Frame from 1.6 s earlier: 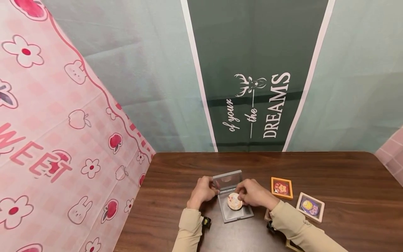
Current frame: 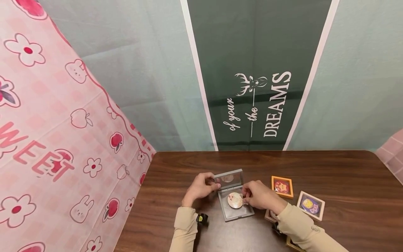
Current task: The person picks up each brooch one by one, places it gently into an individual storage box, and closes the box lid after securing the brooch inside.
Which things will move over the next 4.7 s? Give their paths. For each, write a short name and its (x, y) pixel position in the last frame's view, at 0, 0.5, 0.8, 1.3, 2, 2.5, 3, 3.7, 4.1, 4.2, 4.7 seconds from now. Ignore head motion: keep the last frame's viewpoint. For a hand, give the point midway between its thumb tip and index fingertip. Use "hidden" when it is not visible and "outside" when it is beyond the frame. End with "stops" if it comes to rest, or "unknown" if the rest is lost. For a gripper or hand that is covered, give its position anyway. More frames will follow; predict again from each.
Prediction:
left hand: (223, 187) (221, 178) (222, 179) (223, 181) (226, 193) (229, 204) (231, 213) (232, 223) stops
right hand: (249, 203) (253, 213) (254, 213) (255, 214) (254, 214) (255, 213) (255, 215) (250, 212) stops

